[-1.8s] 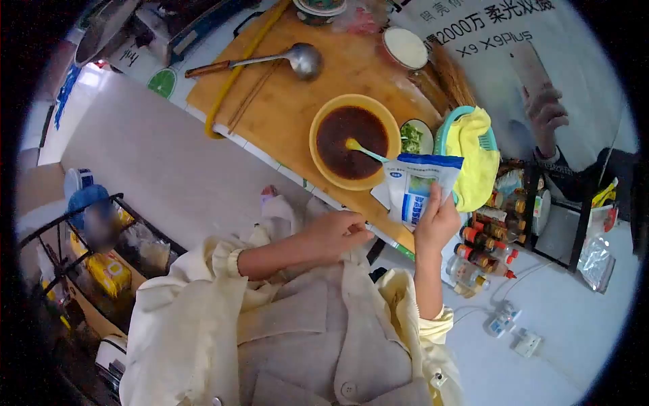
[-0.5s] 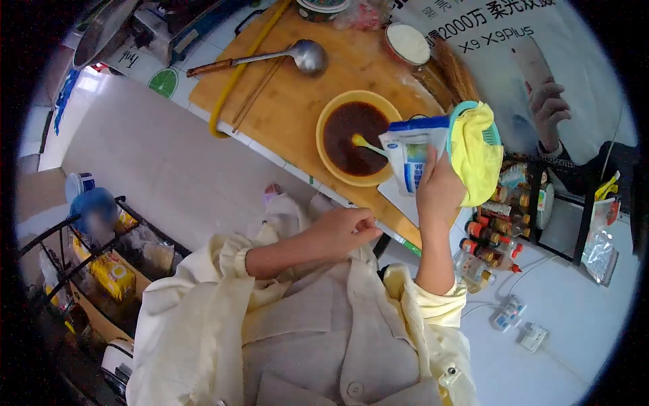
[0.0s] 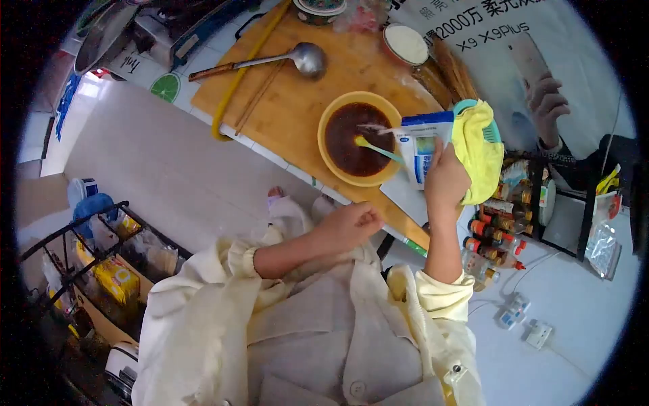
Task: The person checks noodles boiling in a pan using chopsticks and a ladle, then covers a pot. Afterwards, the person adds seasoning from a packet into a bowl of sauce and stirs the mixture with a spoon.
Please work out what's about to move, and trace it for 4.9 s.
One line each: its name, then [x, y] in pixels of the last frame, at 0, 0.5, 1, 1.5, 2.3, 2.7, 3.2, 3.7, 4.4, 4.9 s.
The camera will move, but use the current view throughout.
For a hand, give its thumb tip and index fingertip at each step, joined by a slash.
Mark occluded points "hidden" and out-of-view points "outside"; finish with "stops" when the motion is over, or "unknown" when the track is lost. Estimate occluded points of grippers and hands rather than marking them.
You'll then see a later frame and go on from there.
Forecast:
white and blue seasoning packet: [424, 145] [420, 152] [409, 168] [412, 155] [430, 180] [450, 213] [523, 185] [503, 139] [510, 136] [510, 136]
left hand: [381, 226]/[375, 223] [383, 229]/[376, 227] [380, 233]/[373, 232] [377, 237]/[373, 235] [393, 228]/[385, 202] [433, 237]/[430, 208] [436, 217]/[439, 194] [372, 225]/[363, 211] [325, 160]/[321, 148] [315, 152]/[306, 122]
right hand: [436, 142]/[442, 153] [435, 151]/[441, 158] [421, 165]/[430, 177] [426, 150]/[432, 164] [457, 172]/[447, 163] [480, 212]/[509, 190] [537, 193]/[536, 187] [512, 136]/[512, 133] [414, 176]/[425, 154] [404, 179]/[402, 165]

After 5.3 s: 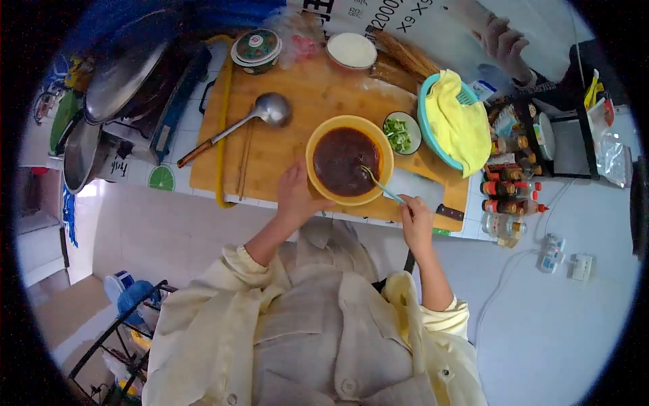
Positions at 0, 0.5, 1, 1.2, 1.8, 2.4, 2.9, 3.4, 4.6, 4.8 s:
yellow spoon with teal handle: [381, 187] [360, 181] [383, 159] [382, 178] [376, 156] [371, 181] [361, 192] [365, 168] [363, 156] [355, 164]
right hand: [403, 207]/[401, 198] [382, 190]/[379, 197] [405, 175]/[404, 168] [401, 189]/[399, 186] [398, 177]/[396, 169] [394, 201]/[389, 191] [381, 214]/[375, 199] [379, 197]/[376, 183] [378, 175]/[377, 163] [366, 181]/[366, 170]

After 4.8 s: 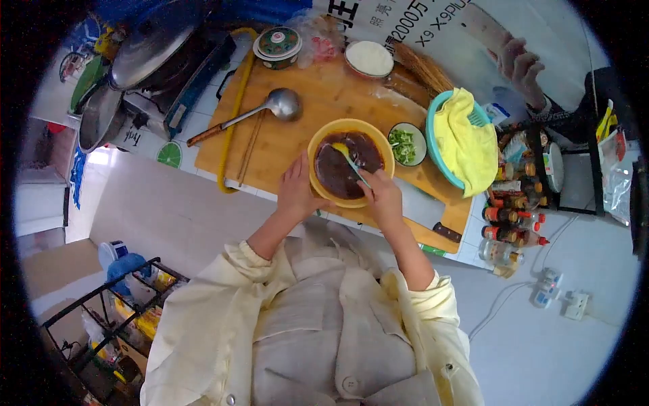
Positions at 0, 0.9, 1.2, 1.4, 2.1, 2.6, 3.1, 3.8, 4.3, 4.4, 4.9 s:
yellow spoon with teal handle: [354, 166] [367, 194] [357, 177] [364, 168] [364, 189] [368, 158] [375, 193] [365, 167] [373, 198] [369, 200] [371, 159]
right hand: [362, 184]/[363, 173] [384, 212]/[380, 203] [370, 197]/[367, 187] [374, 191]/[371, 179] [382, 199]/[377, 202] [381, 178]/[380, 167] [388, 208]/[387, 201] [375, 187]/[373, 179] [386, 205]/[385, 202] [380, 205]/[378, 205] [385, 179]/[386, 170]

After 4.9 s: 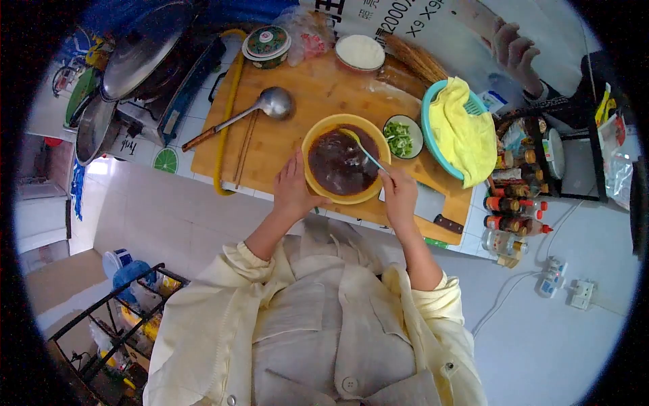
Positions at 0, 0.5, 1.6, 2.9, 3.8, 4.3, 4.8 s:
yellow spoon with teal handle: [366, 153] [369, 183] [357, 170] [375, 177] [374, 158] [369, 191] [365, 155]
right hand: [381, 173]/[382, 164] [390, 194]/[387, 189] [376, 186]/[371, 176] [386, 195]/[387, 185] [386, 178]/[386, 169] [381, 201]/[382, 201] [378, 178]/[379, 168]

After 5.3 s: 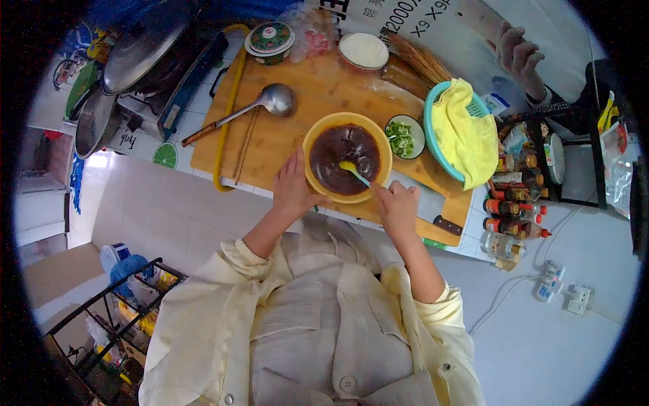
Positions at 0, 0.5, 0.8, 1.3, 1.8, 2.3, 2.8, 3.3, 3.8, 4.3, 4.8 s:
yellow spoon with teal handle: [362, 179] [356, 184] [351, 162] [371, 189] [359, 162] [366, 171] [366, 190] [359, 158] [370, 186] [373, 165] [376, 173]
right hand: [378, 195]/[375, 187] [373, 201]/[369, 192] [367, 185]/[362, 173] [385, 205]/[385, 196] [376, 177]/[372, 174] [384, 188]/[380, 178] [391, 206]/[383, 197] [374, 181]/[367, 167] [390, 196]/[389, 192] [386, 185]/[387, 181] [379, 182]/[382, 173]

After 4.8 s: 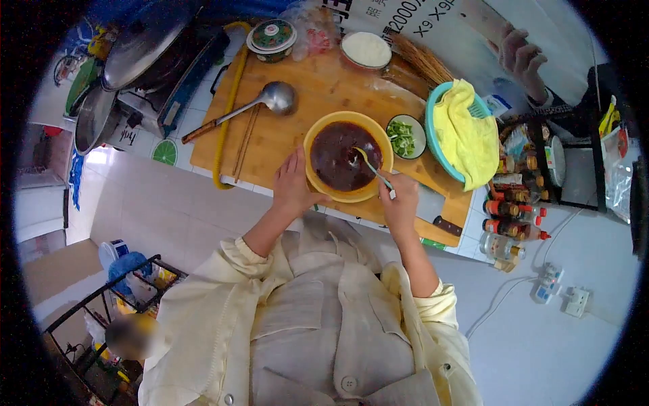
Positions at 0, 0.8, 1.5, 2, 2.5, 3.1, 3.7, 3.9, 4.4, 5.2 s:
yellow spoon with teal handle: [377, 173] [403, 150] [493, 239] [559, 278] [410, 159] [361, 176] [382, 186] [375, 183] [385, 179] [390, 181]
left hand: [324, 197]/[299, 145] [326, 198]/[301, 143] [328, 200]/[306, 141] [326, 200]/[305, 145] [328, 200]/[303, 146] [326, 199]/[303, 145] [327, 199]/[300, 147] [328, 200]/[295, 155] [322, 222]/[285, 197] [330, 214]/[309, 192]
right hand: [380, 182]/[382, 173] [440, 151]/[431, 152] [571, 155]/[553, 163] [617, 183]/[593, 207] [437, 164]/[430, 161] [376, 202]/[366, 188] [397, 196]/[393, 194] [395, 189]/[389, 194] [408, 197]/[402, 185] [410, 203]/[406, 192]

